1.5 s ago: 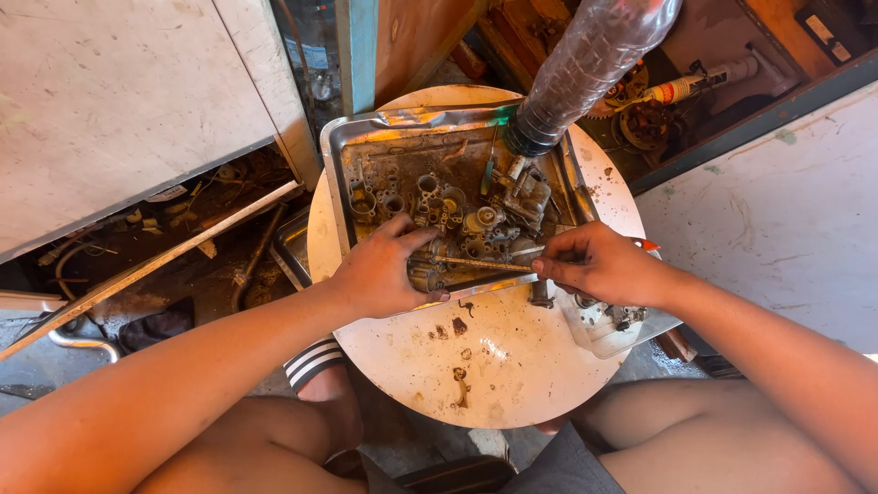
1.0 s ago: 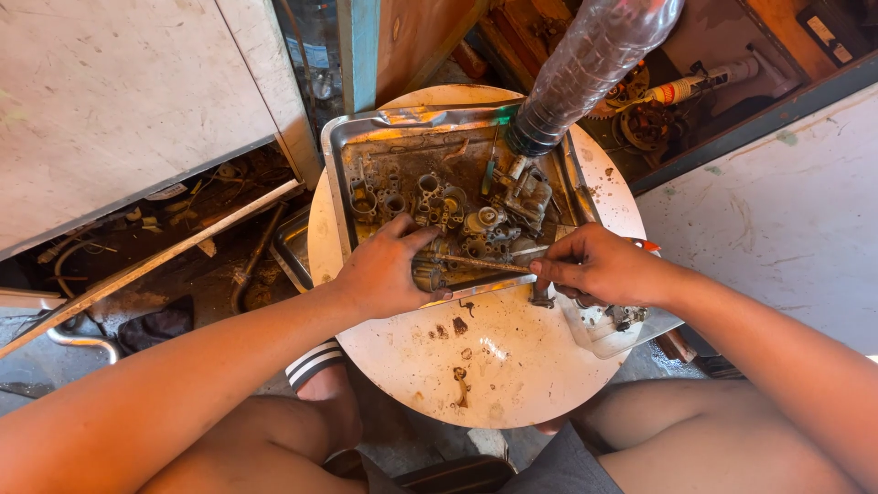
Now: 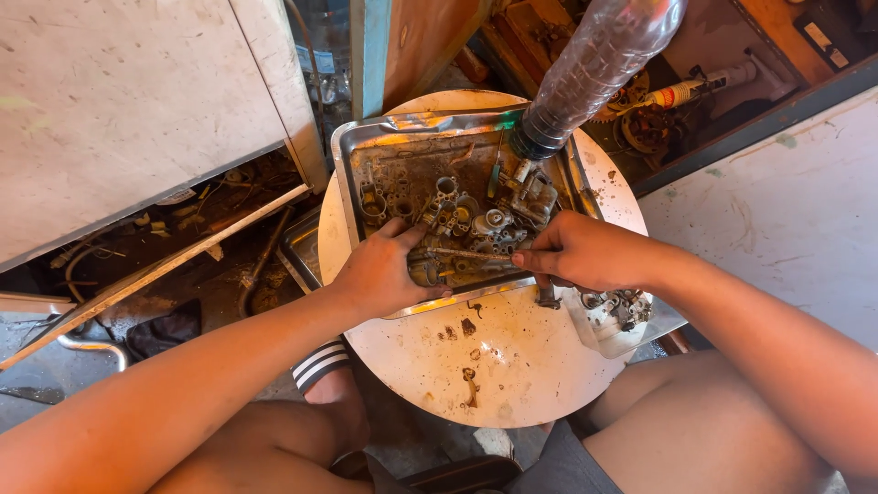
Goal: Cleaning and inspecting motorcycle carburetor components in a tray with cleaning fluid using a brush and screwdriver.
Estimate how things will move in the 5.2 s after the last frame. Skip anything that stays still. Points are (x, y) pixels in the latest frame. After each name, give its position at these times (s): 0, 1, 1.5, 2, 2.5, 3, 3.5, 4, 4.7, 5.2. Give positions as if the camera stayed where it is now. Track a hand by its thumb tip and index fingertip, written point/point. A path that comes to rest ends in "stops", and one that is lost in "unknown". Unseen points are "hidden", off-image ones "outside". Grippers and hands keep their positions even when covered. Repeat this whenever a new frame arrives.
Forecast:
grey metal carburetor body: (425, 266) (425, 276) (420, 270) (423, 269) (423, 271) (421, 274) (420, 275) (419, 275) (409, 277) (405, 272)
long screwdriver: (514, 259) (519, 267) (526, 258) (522, 248) (517, 253) (513, 259) (513, 258) (506, 257) (502, 260) (495, 251)
left hand: (444, 293)/(426, 229) (435, 300)/(425, 239) (443, 297)/(430, 235) (443, 306)/(437, 241) (442, 306)/(438, 241) (438, 299)/(430, 240) (435, 298)/(423, 241) (431, 299)/(419, 243) (423, 300)/(409, 238) (418, 295)/(407, 237)
right hand: (520, 254)/(544, 288) (528, 270)/(547, 283) (552, 271)/(543, 266) (536, 258)/(536, 243) (527, 256)/(532, 251) (525, 264)/(538, 265) (523, 261)/(540, 266) (510, 260)/(536, 264) (507, 264)/(530, 263) (498, 255)/(527, 254)

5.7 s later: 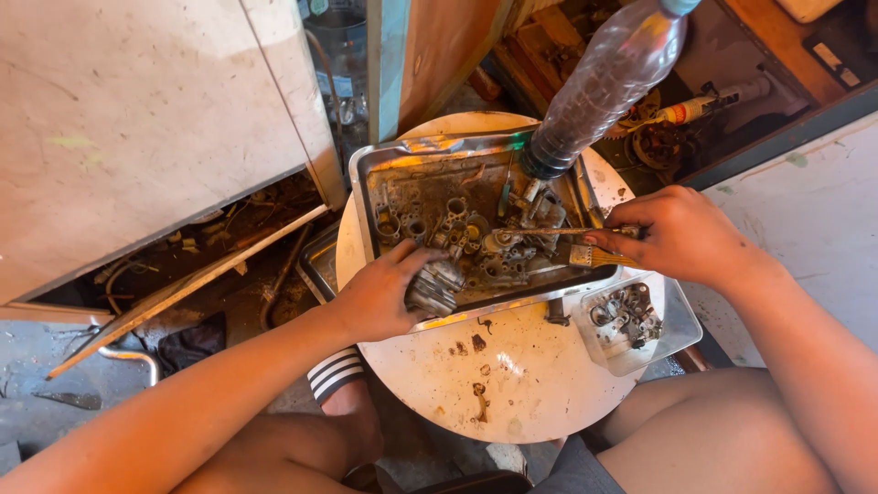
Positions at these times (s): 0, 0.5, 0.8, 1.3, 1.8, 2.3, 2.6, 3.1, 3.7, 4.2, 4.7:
grey metal carburetor body: (432, 287) (459, 296) (461, 295) (487, 215) (436, 298) (491, 303) (482, 290) (487, 282) (484, 282) (482, 285) (473, 296)
long screwdriver: (573, 231) (593, 237) (582, 252) (650, 185) (679, 255) (738, 141) (689, 207) (680, 234) (661, 225) (668, 223) (667, 231)
left hand: (435, 318)/(447, 255) (432, 305)/(453, 283) (439, 309)/(454, 278) (511, 209)/(498, 190) (437, 274)/(436, 233) (485, 309)/(471, 276) (465, 281)/(472, 271) (476, 274)/(480, 267) (447, 264)/(492, 263) (459, 266)/(473, 261) (481, 305)/(471, 280)
right hand: (590, 240)/(613, 243) (607, 246)/(618, 245) (606, 261)/(611, 256) (674, 229)/(669, 208) (763, 233)/(750, 213) (847, 160)/(814, 157) (759, 179)/(752, 182) (739, 195)/(764, 181) (721, 184)/(733, 188) (722, 177)/(731, 188) (711, 177)/(716, 199)

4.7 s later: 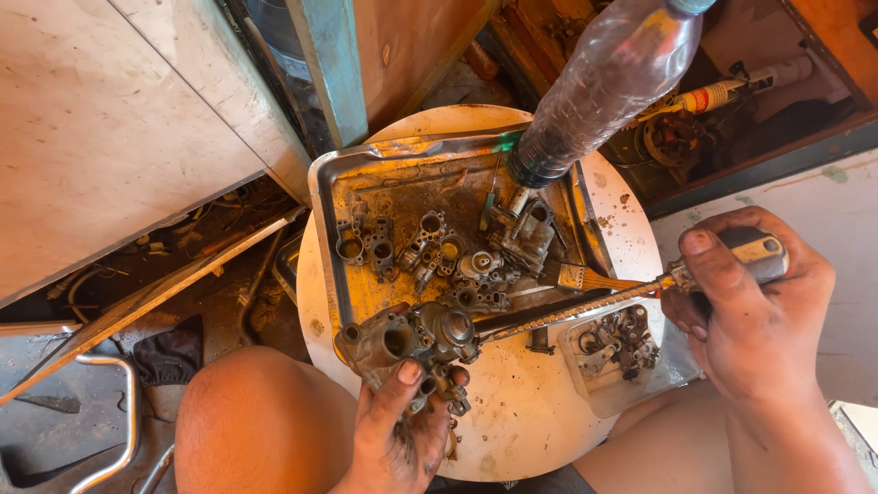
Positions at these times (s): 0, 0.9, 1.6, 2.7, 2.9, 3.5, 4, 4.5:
grey metal carburetor body: (412, 350) (375, 380) (316, 393) (343, 413) (326, 428) (312, 434) (328, 424) (346, 409)
long screwdriver: (638, 291) (580, 335) (520, 364) (548, 380) (543, 390) (524, 415) (542, 398) (553, 400)
left hand: (416, 367)/(416, 326) (430, 410)/(363, 309) (370, 428)/(333, 346) (390, 459)/(363, 365) (375, 480)/(346, 372) (366, 483)/(342, 384) (356, 458)/(345, 363) (383, 445)/(368, 368)
right hand: (694, 231)/(700, 257) (607, 359)/(604, 345) (539, 376)/(531, 356) (569, 399)/(569, 387) (561, 403)/(568, 390) (535, 427)/(551, 406) (561, 416)/(568, 393) (563, 410)/(587, 384)

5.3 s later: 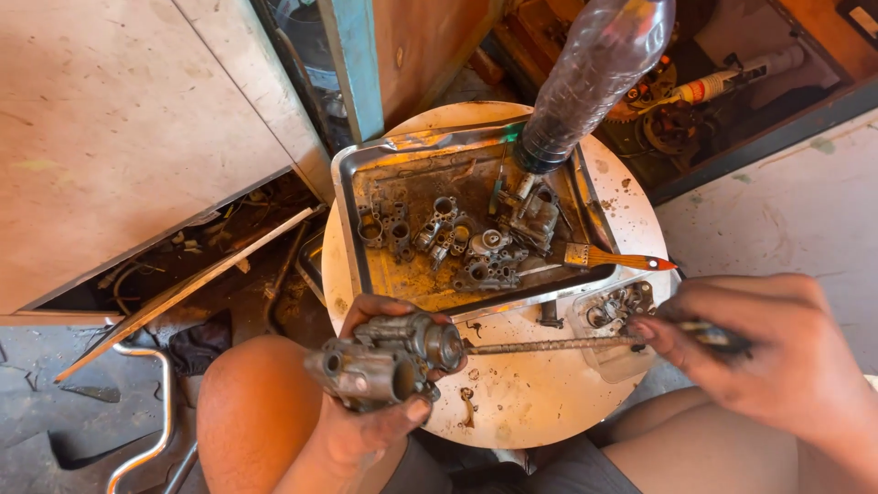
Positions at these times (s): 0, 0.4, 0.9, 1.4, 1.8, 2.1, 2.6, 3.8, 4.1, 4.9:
grey metal carburetor body: (388, 361) (379, 376) (365, 402) (344, 406) (352, 407) (357, 409) (366, 410) (360, 404) (376, 396) (373, 388)
long screwdriver: (610, 342) (622, 367) (616, 352) (598, 344) (614, 354) (617, 369) (620, 348) (614, 351) (622, 348) (600, 318)
left hand: (422, 407)/(405, 319) (400, 416)/(394, 330) (402, 440)/(377, 353) (376, 441)/(354, 353) (390, 445)/(361, 356) (396, 448)/(372, 357) (407, 448)/(376, 358) (399, 439)/(370, 354) (412, 436)/(393, 350) (420, 417)/(382, 342)
right hand: (636, 330)/(657, 339) (684, 387)/(664, 346) (691, 357)/(692, 317) (695, 352)/(679, 306) (687, 342)/(689, 322) (706, 400)/(692, 364) (733, 356)/(716, 309) (681, 373)/(670, 327) (712, 376)/(671, 332) (699, 322)/(666, 287)

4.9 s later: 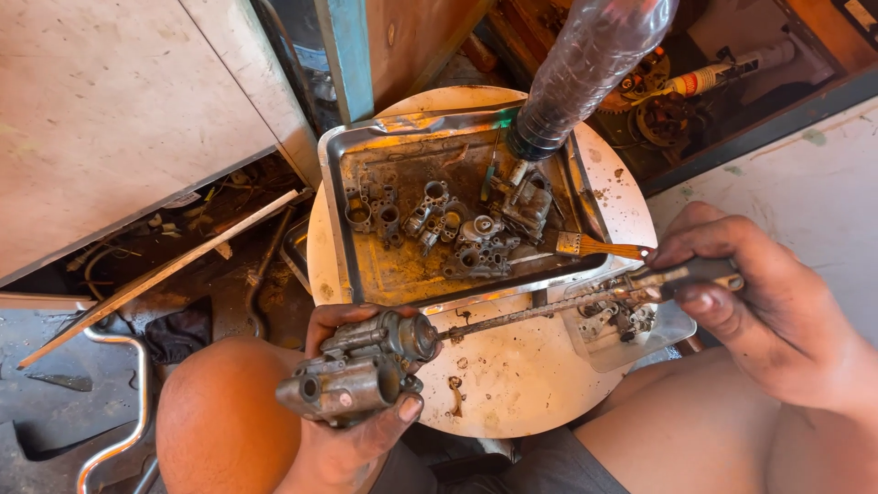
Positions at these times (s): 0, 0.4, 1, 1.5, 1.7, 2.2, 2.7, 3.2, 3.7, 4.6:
long screwdriver: (597, 296) (596, 297) (593, 293) (586, 287) (582, 284) (600, 290) (603, 289) (597, 289) (592, 290) (605, 294)
right hand: (701, 299)/(666, 264) (719, 267)/(667, 237) (715, 270)/(692, 230) (669, 240)/(670, 246) (672, 277)/(663, 253) (722, 290)/(685, 224) (695, 258)/(662, 250) (713, 260)/(651, 221) (704, 268)/(651, 212) (681, 309)/(723, 248)

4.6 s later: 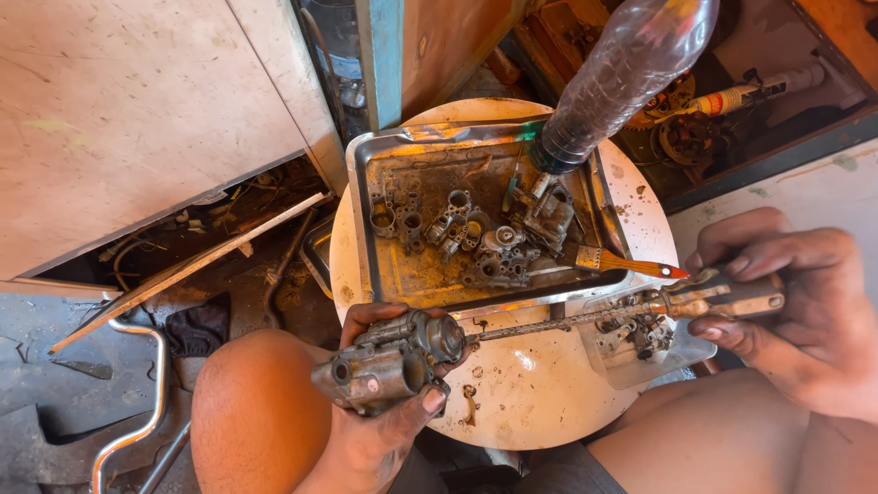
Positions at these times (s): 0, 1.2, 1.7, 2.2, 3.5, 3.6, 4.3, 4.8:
grey metal carburetor body: (391, 362) (375, 333) (394, 317) (397, 333) (386, 352) (384, 354) (381, 354) (408, 361)
long screwdriver: (631, 310) (501, 269) (493, 263) stops
clear plastic bottle with blue cap: (623, 78) (623, 78) (623, 78) (679, 42) (690, 315) (697, 316) (585, 272) (674, 97)
left hand: (433, 392)/(396, 318) (382, 326)/(383, 322) (396, 309)/(394, 293) (409, 323)/(395, 280) (417, 351)/(384, 299) (415, 351)/(384, 301) (392, 350)/(393, 311) (369, 377)/(425, 301)
right hand: (710, 328)/(756, 269) (529, 255)/(525, 255) (598, 154)/(649, 141) (622, 90)/outside (631, 376)/(552, 250) (632, 375)/(551, 246) (629, 346)/(552, 214) (625, 131)/(725, 57)

